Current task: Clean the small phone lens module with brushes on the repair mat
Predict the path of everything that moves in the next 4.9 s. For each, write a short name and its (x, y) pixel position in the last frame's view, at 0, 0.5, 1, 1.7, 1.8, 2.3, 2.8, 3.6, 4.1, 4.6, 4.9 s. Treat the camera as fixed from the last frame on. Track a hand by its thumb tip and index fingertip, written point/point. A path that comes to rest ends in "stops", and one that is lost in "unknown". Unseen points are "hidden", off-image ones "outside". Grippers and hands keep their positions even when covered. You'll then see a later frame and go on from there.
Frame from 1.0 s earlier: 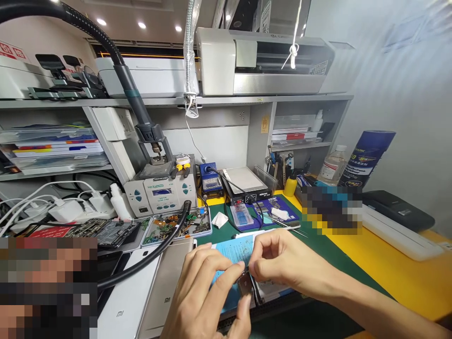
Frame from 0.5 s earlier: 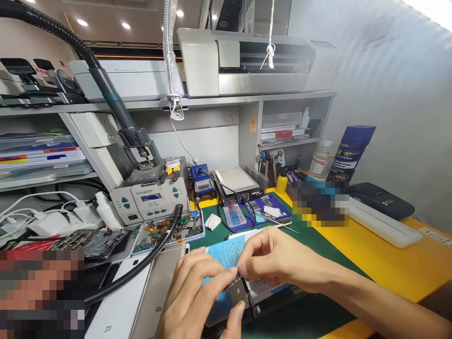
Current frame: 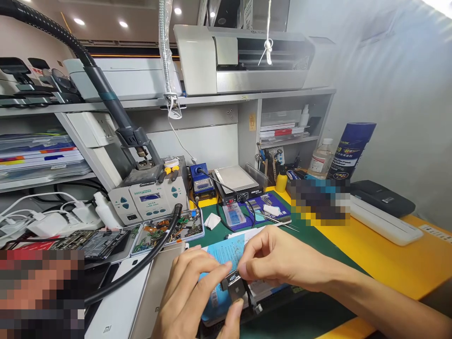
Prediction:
small phone camera lens module with flex cables: (236, 289) (238, 292) (239, 295) (240, 297) (240, 297) (228, 284) (230, 287) (235, 292) (232, 287) stops
left hand: (222, 288)/(232, 269) (225, 289)/(234, 279) (227, 292)/(236, 282) (228, 293)/(235, 285) (228, 292)/(235, 283) (216, 291)/(222, 274) (219, 291)/(226, 277) stops
right hand: (247, 278)/(248, 285) (250, 281)/(248, 287) (251, 283)/(252, 289) (248, 281)/(252, 288) (248, 281)/(251, 288) (253, 275)/(238, 262) (244, 282)/(239, 283) (235, 272)/(240, 274) (242, 273)/(248, 269) (244, 275)/(243, 276) (244, 275)/(242, 279)

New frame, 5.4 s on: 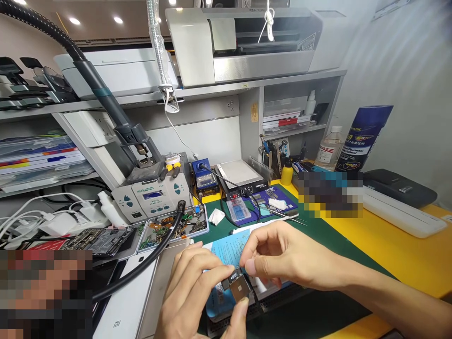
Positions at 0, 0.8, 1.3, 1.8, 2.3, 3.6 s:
small phone camera lens module with flex cables: (239, 286) (238, 291) (232, 284) (228, 272) stops
left hand: (227, 290)/(233, 275) (232, 305)/(239, 282) (229, 295)/(232, 275) (220, 281)/(223, 265) stops
right hand: (244, 271)/(248, 272) (248, 277)/(247, 277) (249, 282)/(250, 275) (242, 298)/(247, 277) (240, 282)/(246, 274) (252, 273)/(239, 283)

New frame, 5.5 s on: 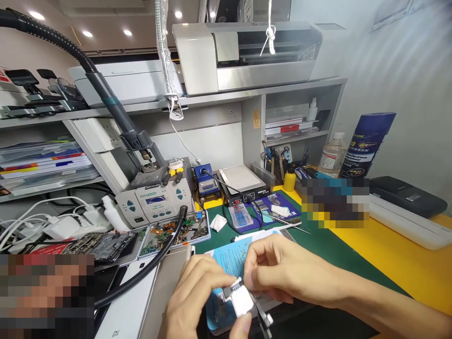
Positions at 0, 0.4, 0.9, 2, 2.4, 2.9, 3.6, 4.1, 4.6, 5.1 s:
small phone camera lens module with flex cables: (241, 299) (191, 248) (215, 268) (222, 275) (224, 276) (224, 277) (231, 286) (233, 290) (231, 286) (231, 281)
left hand: (232, 304)/(238, 291) (188, 238)/(198, 252) (210, 254)/(226, 276) (217, 290)/(214, 270) (219, 290)/(220, 270) (218, 290)/(221, 272) (223, 293)/(228, 276) (227, 296)/(230, 280) (224, 294)/(229, 277) (220, 289)/(227, 276)
right hand: (252, 285)/(254, 287) (237, 264)/(255, 276) (235, 267)/(229, 253) (247, 285)/(254, 291) (243, 306)/(252, 298) (242, 314)/(246, 294) (238, 282)/(236, 286) (249, 279)/(236, 286) (248, 276)/(234, 281) (236, 281)/(232, 268)

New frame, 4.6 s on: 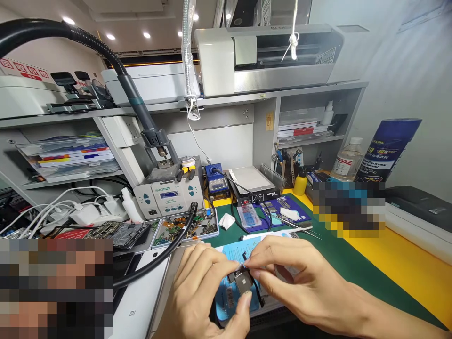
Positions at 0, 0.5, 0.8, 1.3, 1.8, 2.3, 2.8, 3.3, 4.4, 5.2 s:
small phone camera lens module with flex cables: (242, 281) (242, 276) (243, 275) (243, 277) (243, 276) (244, 277) (244, 280) (244, 282) (248, 299) (238, 279)
left hand: (235, 288)/(241, 271) (231, 282)/(239, 270) (231, 282)/(241, 270) (233, 281)/(240, 270) (233, 284)/(241, 271) (234, 282)/(241, 268) (236, 284)/(243, 270) (237, 288)/(243, 273) (236, 310)/(241, 295) (232, 283)/(236, 273)
right hand: (260, 272)/(245, 276) (248, 275)/(243, 264) (248, 272)/(243, 264) (249, 271)/(243, 267) (248, 270)/(241, 259) (246, 267)/(239, 258) (247, 269)/(242, 267) (250, 276)/(244, 276) (259, 281)/(248, 277) (257, 264)/(252, 268)

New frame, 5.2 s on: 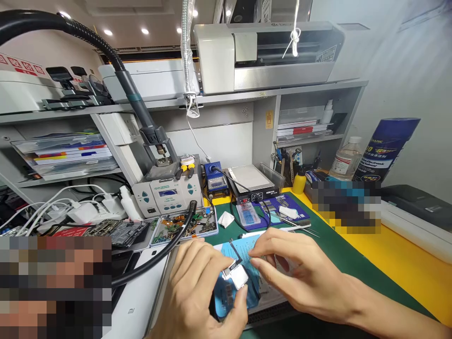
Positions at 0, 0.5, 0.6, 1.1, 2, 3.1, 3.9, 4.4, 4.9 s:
small phone camera lens module with flex cables: (237, 276) (239, 270) (239, 270) (240, 271) (243, 277) (244, 277) (248, 285) (249, 285) (252, 292)
left hand: (231, 281)/(235, 271) (229, 277)/(238, 267) (231, 278)/(238, 268) (230, 277)/(238, 267) (233, 281)/(241, 276) (236, 283)/(243, 274) (237, 285)/(245, 278) (236, 284)/(244, 279) (237, 288)/(248, 282)
right hand: (257, 261)/(251, 266) (246, 269)/(244, 272) (246, 269)/(243, 272) (242, 270)/(247, 276) (245, 288)/(255, 281) (247, 282)/(254, 287) (255, 279)/(258, 283) (253, 274)/(258, 275) (258, 278)/(259, 283)

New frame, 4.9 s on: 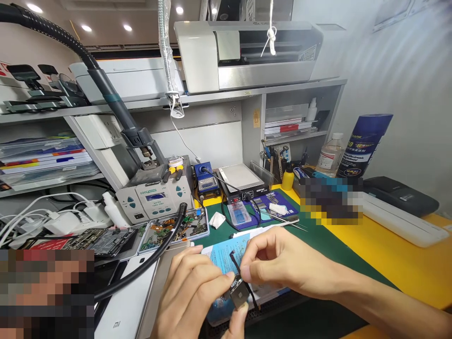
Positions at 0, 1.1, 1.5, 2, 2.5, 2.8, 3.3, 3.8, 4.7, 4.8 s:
small phone camera lens module with flex cables: (239, 293) (237, 282) (231, 275) (228, 269) (231, 269) (229, 268) stops
left hand: (226, 290)/(235, 283) (224, 284)/(230, 279) (223, 277)/(227, 271) (223, 274)/(226, 268) (225, 275)/(228, 270) (223, 271)/(225, 264) stops
right hand: (245, 278)/(246, 284) (244, 287)/(245, 290) (241, 270)/(241, 278) (244, 271)/(236, 272) (237, 269)/(235, 274) (240, 268)/(234, 275) (237, 265)/(238, 273) (239, 272)/(233, 275) (239, 272)/(227, 271) (240, 270)/(226, 271)

